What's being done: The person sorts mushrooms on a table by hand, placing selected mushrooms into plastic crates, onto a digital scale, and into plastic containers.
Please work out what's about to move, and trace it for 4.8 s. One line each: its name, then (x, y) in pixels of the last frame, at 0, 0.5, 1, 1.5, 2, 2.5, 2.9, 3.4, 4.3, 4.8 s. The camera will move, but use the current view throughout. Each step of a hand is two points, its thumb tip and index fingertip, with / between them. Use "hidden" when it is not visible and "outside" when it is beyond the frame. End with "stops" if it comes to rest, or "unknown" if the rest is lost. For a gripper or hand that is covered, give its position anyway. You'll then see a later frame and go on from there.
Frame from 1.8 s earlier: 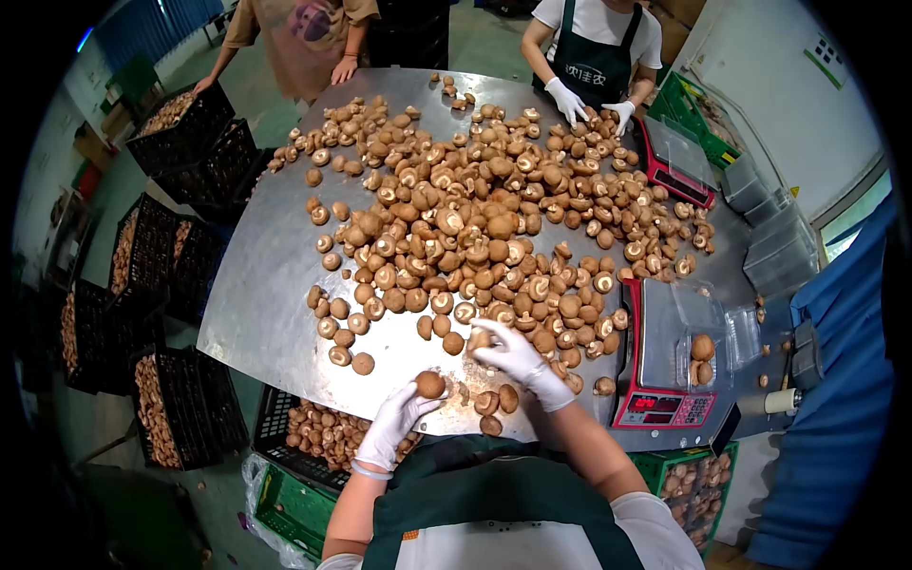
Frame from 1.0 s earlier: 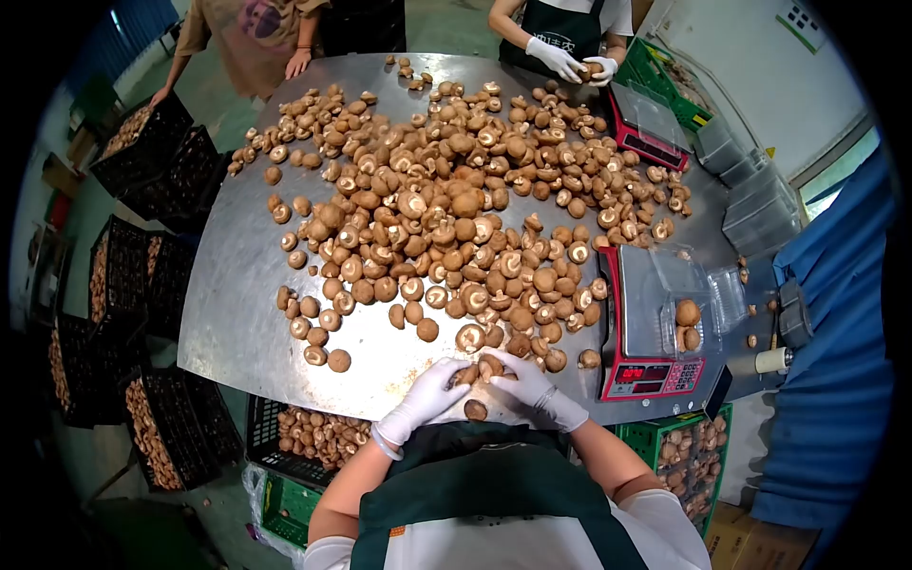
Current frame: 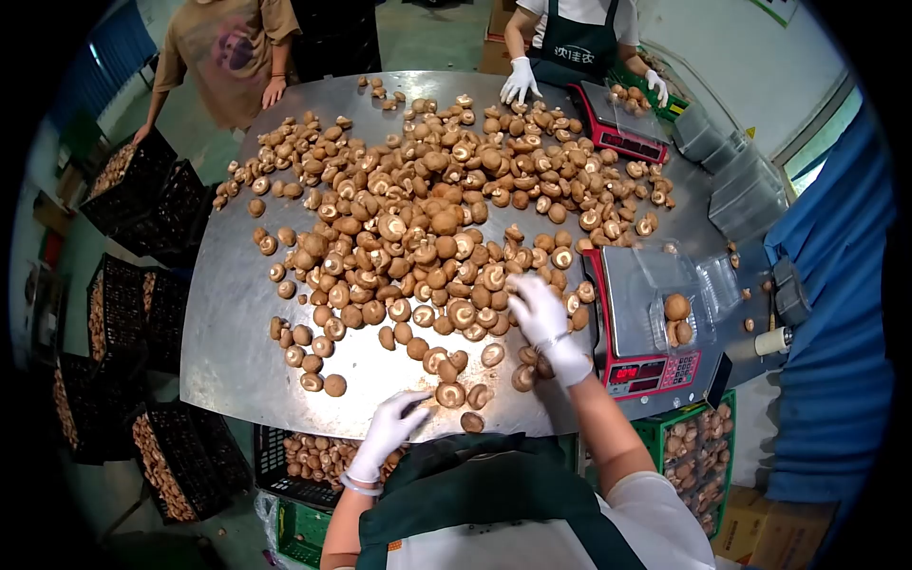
round brown mushroom: hidden hidden (414, 343) (379, 349) (307, 368) (342, 347) (363, 364) (416, 389) (636, 373) (647, 344)
pair of large brown mushrooms: hidden hidden hidden hidden hidden (453, 238) (450, 293) (478, 371) (688, 341) (718, 310)
dark brown mushroom with pale stem: (450, 395) (440, 396) (402, 399) stops
left hand: (429, 411)/(429, 394) (441, 412)/(443, 384) (408, 367)/(399, 343) (361, 328)/(381, 321) (298, 370)/(295, 344) (319, 342)/(342, 327) (339, 364)/(360, 339) (424, 394)/(418, 355) (653, 372)/(652, 361) (640, 323)/(652, 324)
right hand: (509, 304)/(510, 279) (472, 341)/(450, 316) (446, 260)/(448, 238) (409, 252)/(415, 225) (401, 304)/(398, 285) (455, 223)/(445, 218) (462, 265)/(429, 261) (501, 328)/(451, 329) (679, 361)/(662, 318) (705, 312)/(712, 293)

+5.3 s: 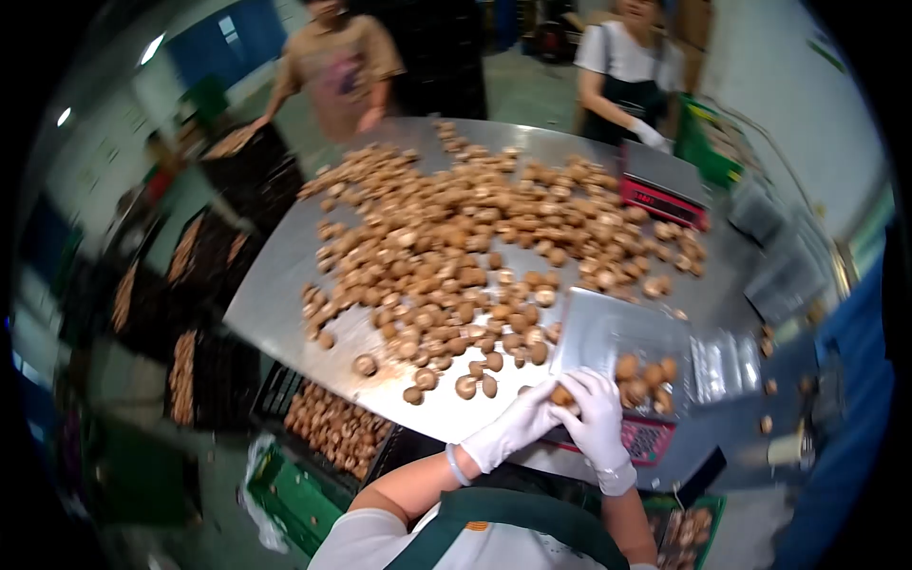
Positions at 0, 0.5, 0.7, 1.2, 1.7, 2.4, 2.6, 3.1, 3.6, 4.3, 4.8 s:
large brown mushroom: hidden hidden hidden hidden hidden (360, 246) (363, 261) (388, 297) (441, 332) (607, 391) (607, 391)
left hand: (548, 375)/(571, 377) (325, 394)/(322, 384) (301, 378)/(291, 369) (320, 297)/(309, 284) (356, 248)/(346, 223) (340, 243)/(332, 226) (322, 238)/(334, 232) (342, 270)/(365, 262) (412, 330)/(422, 293) (640, 381)/(652, 352) (448, 378)/(450, 369)
right hand: (554, 412)/(562, 377) (481, 422)/(481, 398) (440, 409)/(443, 389) (389, 384)/(392, 368) (349, 268)/(354, 238) (374, 283)/(380, 272) (382, 311)/(387, 293) (345, 292)/(351, 265) (438, 316)/(435, 312) (677, 374)/(686, 369) (713, 406)/(714, 399)

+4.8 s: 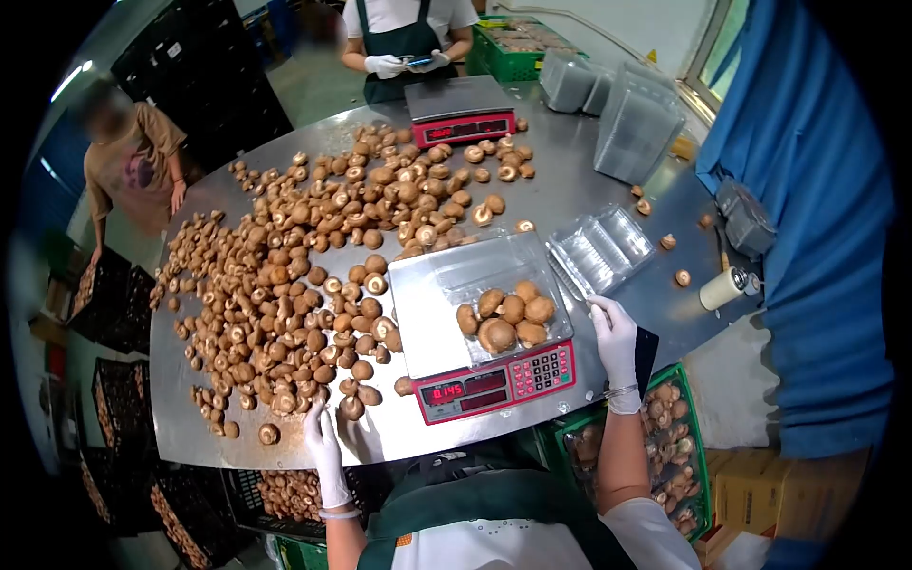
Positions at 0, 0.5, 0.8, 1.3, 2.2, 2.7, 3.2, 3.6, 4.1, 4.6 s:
brown mushroom with white stem: hidden hidden hidden (307, 306) (429, 310) hidden hidden hidden hidden hidden
round tan mushroom: hidden hidden hidden hidden hidden hidden hidden (407, 279) (452, 324) (452, 324)
left hand: (325, 413)/(324, 403) (332, 364)/(325, 355) (351, 326)/(343, 310) (296, 306)/(310, 299) (421, 313)/(424, 285) (294, 274)/(281, 257) (305, 225)/(302, 200) (406, 299)/(394, 251) (359, 300)/(356, 280) (451, 362)/(447, 348)
right hand: (594, 308)/(593, 299) (550, 305)/(547, 285) (553, 322)/(551, 304) (565, 332)/(563, 318) (557, 332)/(554, 316) (510, 332)/(523, 311) (524, 358)/(530, 329) (494, 322)/(506, 297) (528, 342)/(543, 312) (486, 336)/(490, 292)

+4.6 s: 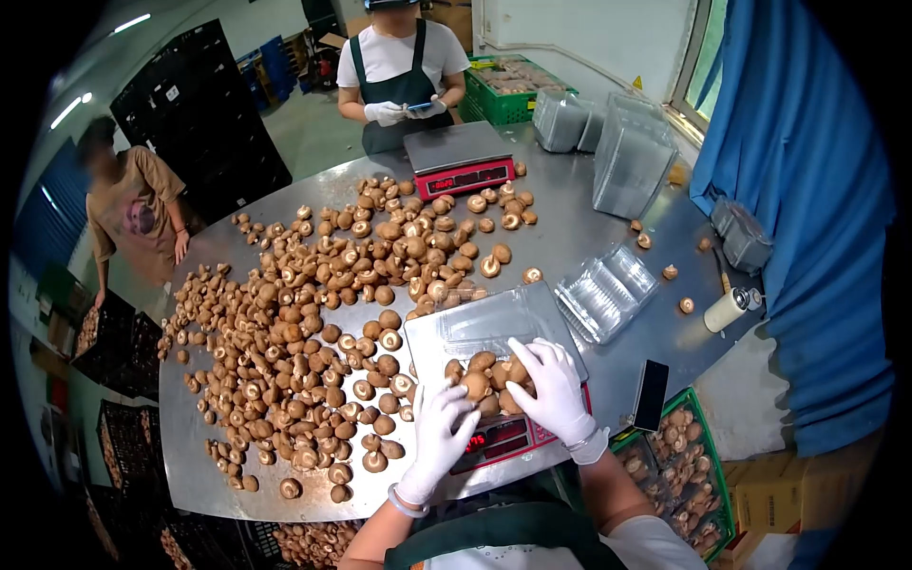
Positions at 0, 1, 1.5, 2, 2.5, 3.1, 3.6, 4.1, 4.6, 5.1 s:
dark brown mushroom with pale stem: (289, 487) (289, 487) (289, 487) (289, 487) (289, 487) (289, 487) (289, 487) (306, 462) (287, 488) (291, 489)
brown mushroom with pale underside: (455, 372) (457, 372) (445, 373) (396, 401) (270, 521) hidden hidden hidden hidden hidden
left hand: (475, 416)/(470, 404) (457, 389)/(455, 355) (438, 377)/(432, 355) (384, 404)/(389, 381) (256, 525)/(264, 513) (290, 446)/(276, 433) (255, 480)/(250, 470) (296, 478)/(286, 464) (263, 500)/(267, 486) (288, 437)/(270, 415)
right hand: (508, 390)/(509, 349) (495, 399)/(491, 360) (495, 402)/(495, 354) (499, 397)/(499, 364) (499, 387)/(492, 360) (349, 450)/(339, 430) (303, 475)/(290, 456) (326, 446)/(317, 427) (337, 455)/(329, 427) (338, 455)/(333, 425)

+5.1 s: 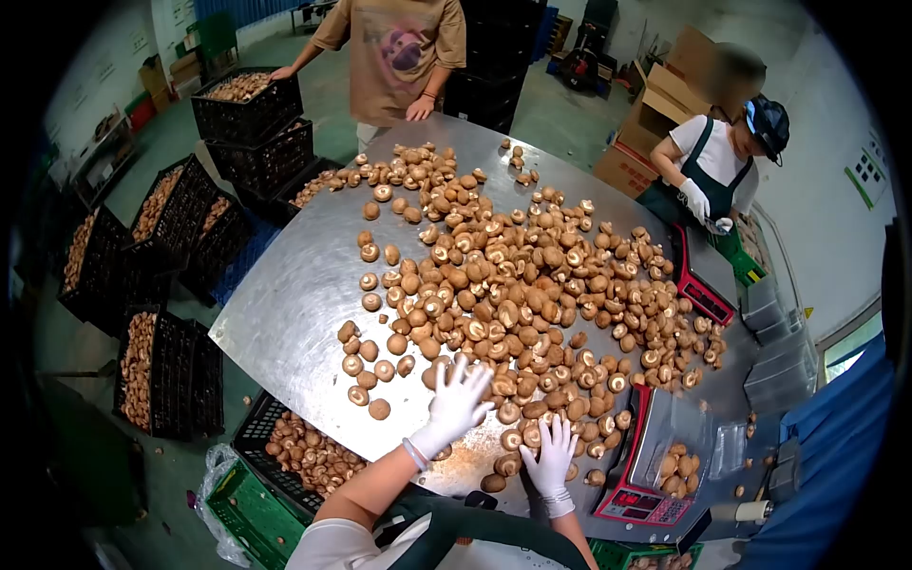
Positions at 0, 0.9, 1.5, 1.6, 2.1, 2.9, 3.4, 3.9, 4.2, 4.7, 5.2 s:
left hand: (489, 403)/(487, 370) (427, 368)/(433, 347) (518, 450)/(533, 416) (518, 448)/(532, 414) (407, 362)/(395, 334) (381, 323)/(376, 308) (415, 293)/(417, 269) (443, 368)/(447, 348) (459, 314)/(468, 304) (528, 342)/(543, 329) (546, 348)/(539, 337)
right hand: (521, 448)/(543, 422) (526, 448)/(546, 425) (514, 434)/(512, 417) (523, 430)/(520, 415) (539, 428)/(544, 416) (547, 431)/(558, 406) (553, 425)/(558, 405) (562, 418)/(553, 409) (563, 419)/(552, 409) (561, 420)/(552, 408) (555, 432)/(553, 415)

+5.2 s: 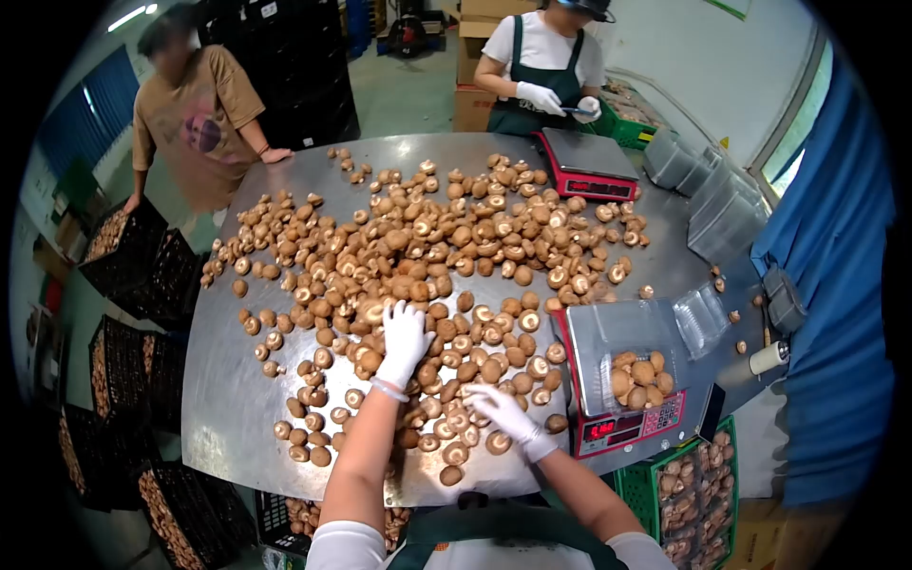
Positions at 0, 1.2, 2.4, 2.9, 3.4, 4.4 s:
clear plastic clamshell container: (636, 361) (636, 361) (636, 361) (636, 361) (654, 366) (734, 501)
round tan mushroom: hidden (691, 440) (702, 347) (715, 373) (701, 358) (753, 525)
large brown mushroom: hidden (671, 365) (666, 343) (683, 356) (683, 356) hidden
left hand: (432, 328)/(420, 321) (663, 350)/(663, 334) (668, 354)/(658, 328) (607, 376)/(596, 361) (613, 410)/(598, 394) (676, 439)/(678, 429)
right hand: (475, 406)/(467, 389) (691, 441)/(678, 430) (715, 343)/(693, 337) (717, 348)/(708, 355) (695, 338)/(681, 334) (763, 511)/(757, 513)

